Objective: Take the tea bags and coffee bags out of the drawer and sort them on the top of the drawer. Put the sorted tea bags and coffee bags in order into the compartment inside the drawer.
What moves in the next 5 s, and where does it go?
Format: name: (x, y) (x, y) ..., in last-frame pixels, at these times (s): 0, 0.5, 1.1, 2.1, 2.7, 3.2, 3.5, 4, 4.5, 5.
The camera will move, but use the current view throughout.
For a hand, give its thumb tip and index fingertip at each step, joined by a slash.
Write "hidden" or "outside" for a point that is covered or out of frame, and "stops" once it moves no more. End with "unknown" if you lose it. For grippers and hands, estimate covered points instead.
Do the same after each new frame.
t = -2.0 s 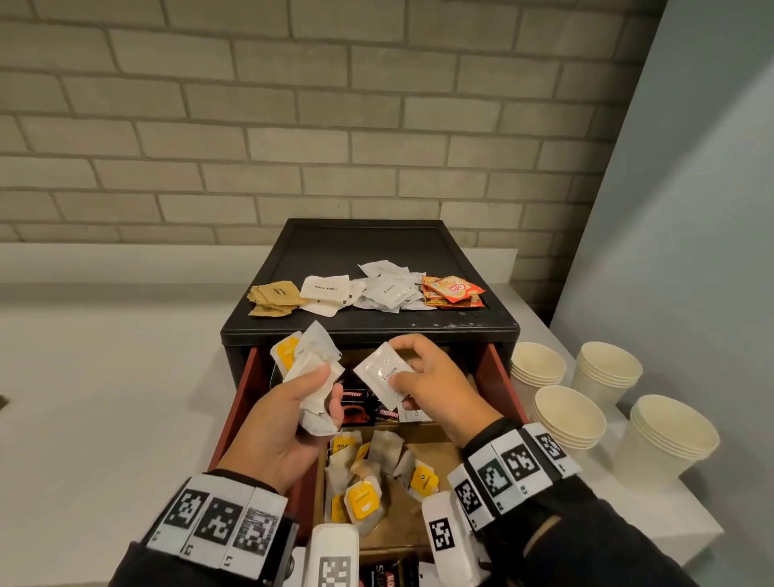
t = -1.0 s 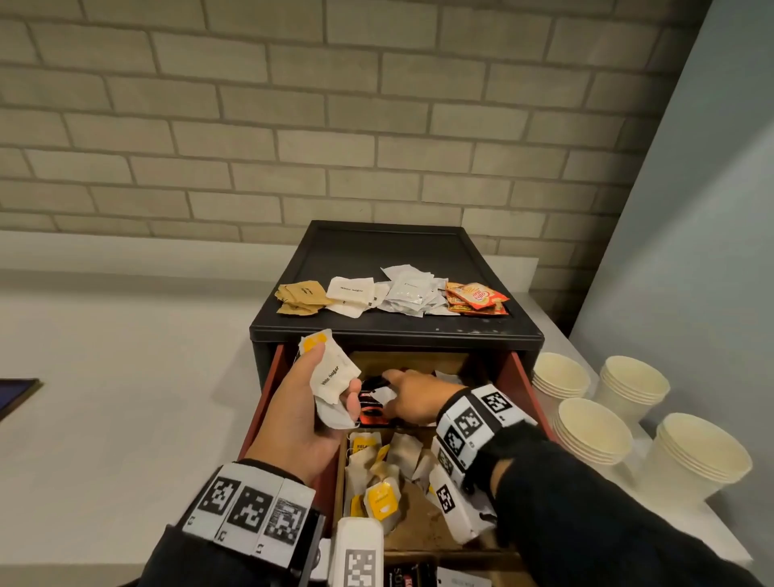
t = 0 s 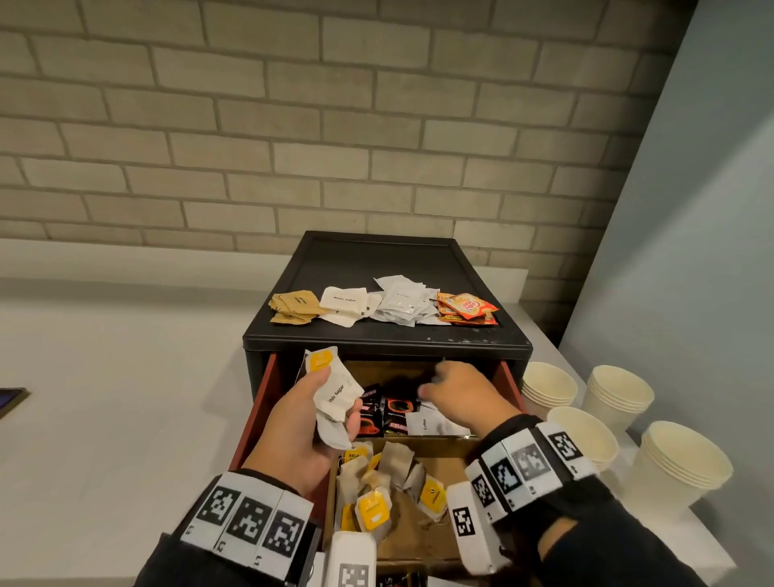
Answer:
bunch of mixed sachets and tea bag: (333, 396) (343, 400) (328, 398) (337, 394) (341, 395) (374, 414) hidden hidden hidden hidden
white sugar packet: (339, 392) (354, 399) (356, 269) (343, 292) stops
tea bag with yellow tag: (321, 359) (332, 364) (319, 361) (415, 460) hidden hidden hidden hidden hidden hidden
left hand: (336, 364)/(348, 369) (346, 369)/(362, 368) (326, 357)/(345, 366) (340, 371)/(360, 361) (344, 400)/(346, 395) (364, 414)/(363, 387) (404, 433)/(401, 403) outside outside outside
right hand: (417, 385)/(427, 374) (369, 374)/(365, 360) (381, 288)/(361, 276) (406, 401)/(410, 405) (459, 392)/(458, 359) (520, 370)/(506, 360) (599, 497)/(595, 492) outside/(575, 527) outside/(595, 539) outside/(587, 531)

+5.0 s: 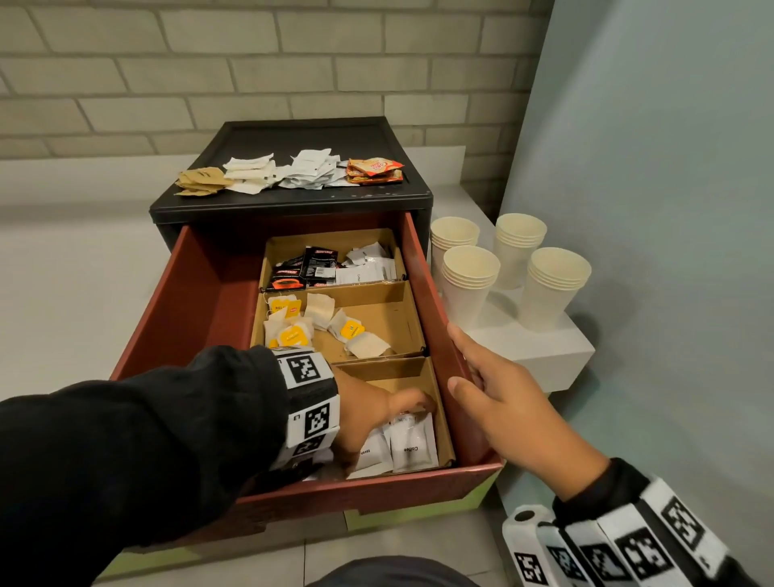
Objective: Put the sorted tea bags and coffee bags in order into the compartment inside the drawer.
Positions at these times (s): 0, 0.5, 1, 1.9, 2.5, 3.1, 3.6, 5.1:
bunch of silver and white sachets: (385, 448) (367, 453) (381, 418) (281, 231) (256, 243) (246, 250) (284, 258) (255, 246)
black coffee sachet with barcode: hidden hidden hidden (276, 316) (300, 276) (297, 272) hidden hidden
silver sachet: hidden hidden hidden hidden hidden hidden (271, 245) (305, 159)
left hand: (342, 481)/(431, 411) (334, 469)/(390, 456) (365, 423)/(399, 406) (291, 254)/(291, 211) (266, 243)/(259, 230) (252, 246)/(238, 228) (292, 271)/(291, 234) (245, 242)/(228, 214)
right hand: (446, 377)/(443, 312) (446, 377)/(446, 313) (447, 378)/(443, 315) (390, 248)/(363, 193) (320, 283)/(305, 230) (299, 237)/(304, 242) (258, 239)/(274, 215) (307, 175)/(328, 149)

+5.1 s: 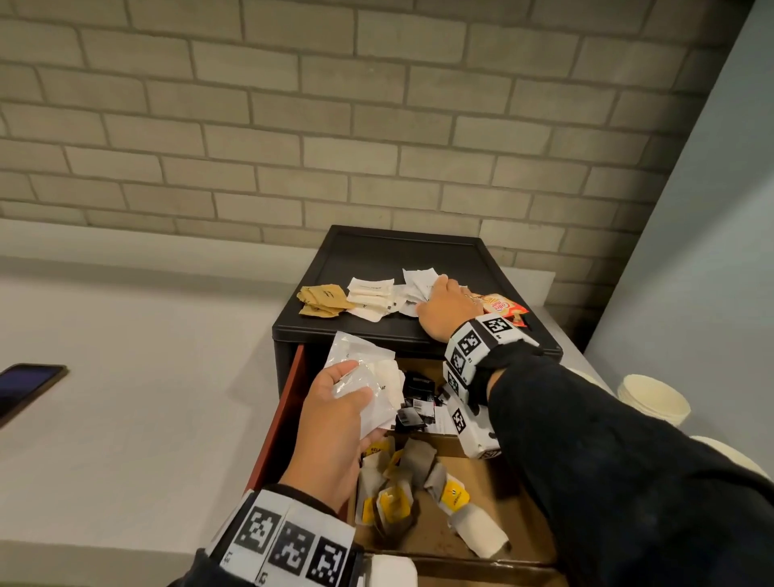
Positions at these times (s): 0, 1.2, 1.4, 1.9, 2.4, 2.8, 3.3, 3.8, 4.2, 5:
bunch of silver and white sachets: (365, 378) (371, 384) (378, 386) (372, 393) (377, 382) (359, 369) (355, 365) (351, 360) (333, 361) (331, 362)
silver sachet: (420, 284) (429, 300) (429, 300) (429, 300) hidden hidden hidden hidden hidden hidden
silver sachet: hidden (384, 392) (390, 397) (451, 410) hidden hidden hidden hidden hidden hidden
pair of white sugar packets: hidden hidden hidden (383, 407) (399, 393) (413, 376) (406, 385) (397, 394) (394, 281) (366, 302)
left hand: (367, 383)/(359, 354) (389, 400)/(377, 363) (394, 404)/(378, 366) (390, 409)/(375, 369) (399, 418)/(382, 366) (389, 406)/(373, 361) (384, 404)/(367, 359) (388, 400)/(365, 355) (341, 372)/(342, 357) (348, 375)/(331, 355)
right hand: (423, 303)/(444, 277) (402, 377)/(407, 385) (411, 377)/(410, 380) (450, 388)/(451, 379) (410, 397)/(409, 371) (450, 357)/(448, 361) (437, 353)/(429, 362) (411, 372)/(403, 380) (414, 271)/(409, 272) (358, 355)/(343, 322)

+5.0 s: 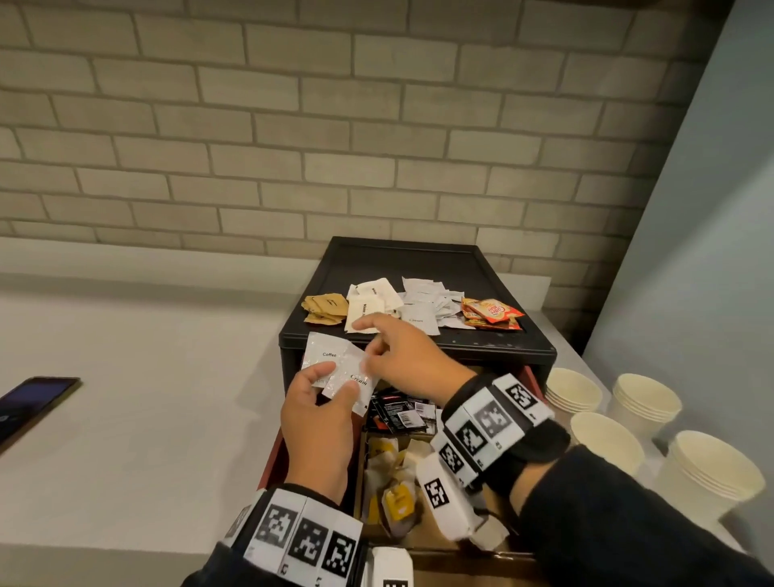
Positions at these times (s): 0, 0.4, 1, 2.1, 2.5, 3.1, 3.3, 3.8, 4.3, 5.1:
silver sachet: (354, 380) (440, 370) (454, 349) (476, 406) stops
left hand: (352, 379)/(337, 360) (339, 376)/(342, 362) (355, 379)/(343, 363) (437, 429)/(441, 412) outside outside outside outside outside outside
right hand: (361, 360)/(347, 328) (470, 365)/(445, 367) (486, 354)/(464, 341) (501, 353)/(494, 337) (604, 541)/(581, 487) outside/(571, 540) outside/(572, 556) outside/(570, 553) outside/(572, 557) outside/(576, 561)

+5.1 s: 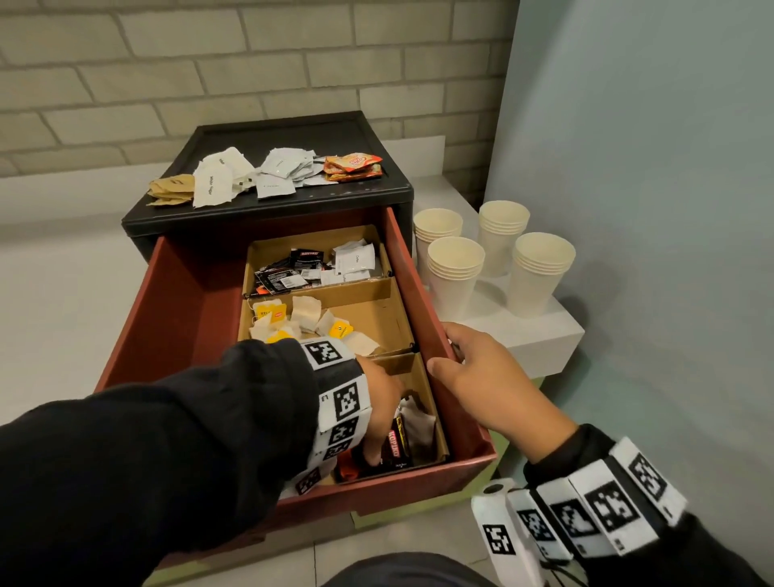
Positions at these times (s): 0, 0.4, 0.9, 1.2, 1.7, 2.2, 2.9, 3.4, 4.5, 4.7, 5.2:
black coffee sachet with red cup: (377, 451) (377, 443) (373, 450) (375, 442) (315, 339) (273, 288) (219, 257) (244, 267) (252, 246) (272, 229) (289, 260)
bunch of silver coffee sachets: (417, 426) (423, 435) (425, 433) (433, 426) (362, 318) (307, 272) (240, 215) (249, 223) (215, 244) (230, 253) (195, 251)
tea bag with yellow tag: hidden hidden hidden hidden (351, 285) (279, 224) (330, 291) (330, 291) hidden hidden hidden
tea bag with yellow tag: hidden hidden hidden hidden hidden hidden hidden (327, 262) (314, 309) stops
left hand: (382, 455)/(400, 396) (398, 433)/(404, 389) (410, 454)/(418, 407) (415, 438)/(419, 415) (359, 322)/(367, 305) (301, 256)/(307, 246) (223, 221)/(254, 220) (232, 234)/(263, 232) (230, 226)/(256, 222) (228, 233)/(245, 221) (186, 238)/(182, 232)
right hand: (429, 357)/(408, 337) (428, 356)/(408, 337) (428, 357)/(408, 336) (430, 356)/(409, 338) (432, 307)/(424, 290) (281, 224)/(285, 228) (242, 252)/(249, 258) (324, 238)/(319, 229) (277, 238)/(272, 245) (302, 227)/(291, 233) (312, 255)/(298, 252)

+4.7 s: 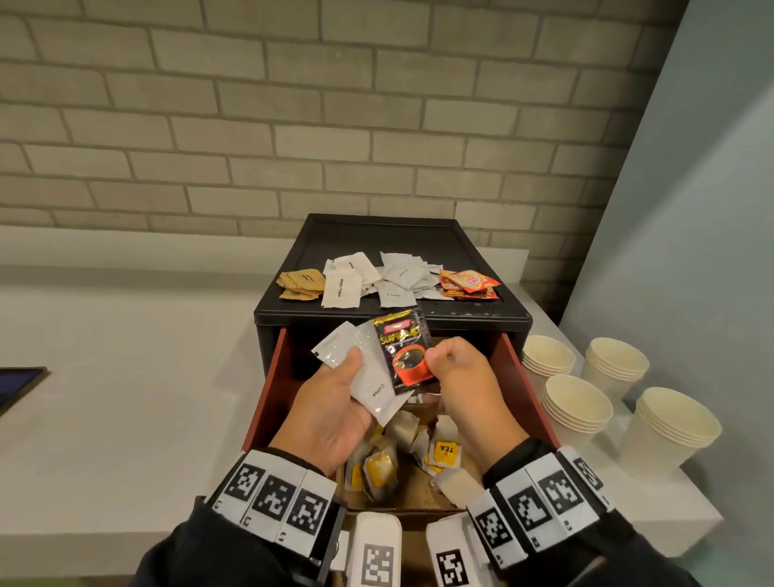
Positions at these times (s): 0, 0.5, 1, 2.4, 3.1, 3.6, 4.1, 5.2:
black coffee sachet with red cup: (405, 350) (397, 371) hidden hidden hidden hidden hidden (372, 377)
bunch of silver coffee sachets: (359, 367) (322, 357) (329, 357) (384, 374) (375, 373) (394, 386) (398, 381) hidden
silver sachet: hidden hidden hidden hidden (441, 383) (436, 354) hidden hidden
left hand: (362, 347)/(373, 332) (319, 343)/(308, 330) (325, 343)/(319, 327) (393, 397)/(401, 372) (367, 386)/(374, 363) (376, 395)/(381, 385) (373, 392)/(375, 379) unknown
right hand: (431, 350)/(424, 358) (419, 369)/(406, 363) (376, 344)/(366, 359) (379, 358)/(384, 363) (451, 358)/(460, 339) (447, 349)/(449, 350) (406, 376)/(401, 354) (369, 370)/(388, 370)

